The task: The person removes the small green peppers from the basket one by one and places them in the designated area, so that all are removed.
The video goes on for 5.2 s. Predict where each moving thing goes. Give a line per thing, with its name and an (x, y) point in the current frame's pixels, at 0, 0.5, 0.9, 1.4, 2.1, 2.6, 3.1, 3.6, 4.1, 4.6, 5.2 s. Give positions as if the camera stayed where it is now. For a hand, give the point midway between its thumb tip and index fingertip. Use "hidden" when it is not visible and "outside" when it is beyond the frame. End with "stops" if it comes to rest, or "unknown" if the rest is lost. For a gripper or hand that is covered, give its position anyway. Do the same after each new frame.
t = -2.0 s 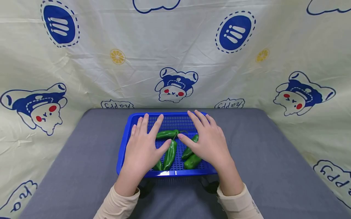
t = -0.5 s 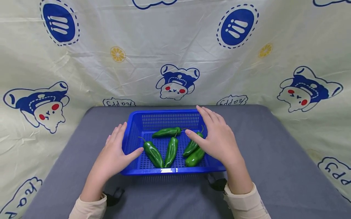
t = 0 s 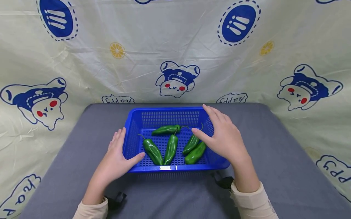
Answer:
right hand: (203, 117) (206, 118) (205, 116) (199, 117) (181, 121) (178, 130) (178, 136) (175, 139) (172, 143) stops

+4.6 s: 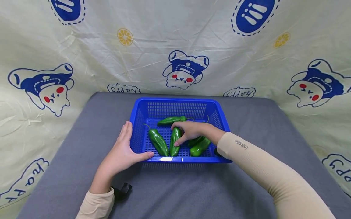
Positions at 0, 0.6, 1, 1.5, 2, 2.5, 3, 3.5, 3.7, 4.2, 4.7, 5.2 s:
green pepper: (175, 141) (176, 141) (176, 141) (177, 141) (178, 141) (178, 141) (177, 137) (178, 131) (179, 126) (181, 120) (184, 116) (189, 110)
right hand: (178, 137) (179, 136) (178, 137) (180, 137) (181, 139) (181, 138) (182, 134) (184, 128) (184, 125) (187, 118) (190, 113) (195, 108)

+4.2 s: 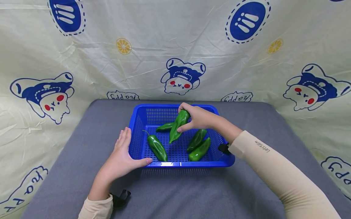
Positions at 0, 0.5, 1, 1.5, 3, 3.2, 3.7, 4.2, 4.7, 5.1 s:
green pepper: (179, 125) (181, 120) (186, 115) (193, 109) (220, 104) (225, 104) (231, 105) (240, 108) (247, 113) (243, 121)
right hand: (185, 123) (187, 118) (192, 112) (198, 107) (226, 102) (231, 103) (237, 103) (248, 106) (254, 112) (249, 119)

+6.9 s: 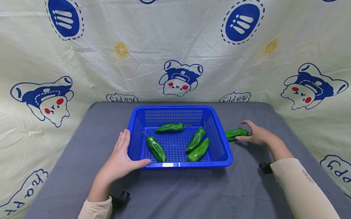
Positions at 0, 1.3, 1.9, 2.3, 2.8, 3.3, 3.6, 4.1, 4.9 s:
right hand: (243, 129) (228, 105) (217, 101) (210, 100) (203, 99) (200, 99) (195, 99) (187, 99) (174, 108)

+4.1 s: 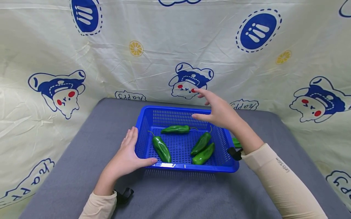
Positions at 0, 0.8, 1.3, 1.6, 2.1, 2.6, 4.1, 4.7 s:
right hand: (198, 102) (184, 109) (175, 117) (172, 122) (169, 126) (167, 131) (163, 145) (162, 147)

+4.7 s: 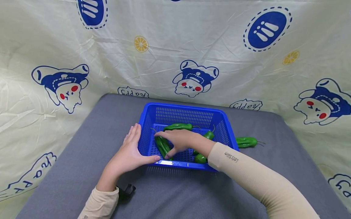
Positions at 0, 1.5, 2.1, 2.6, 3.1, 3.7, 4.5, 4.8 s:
green pepper: (163, 147) (163, 147) (163, 147) (164, 146) (168, 142) (174, 133) (183, 126) (187, 124)
right hand: (166, 145) (164, 146) (164, 146) (164, 144) (168, 139) (173, 130) (181, 123) (185, 121)

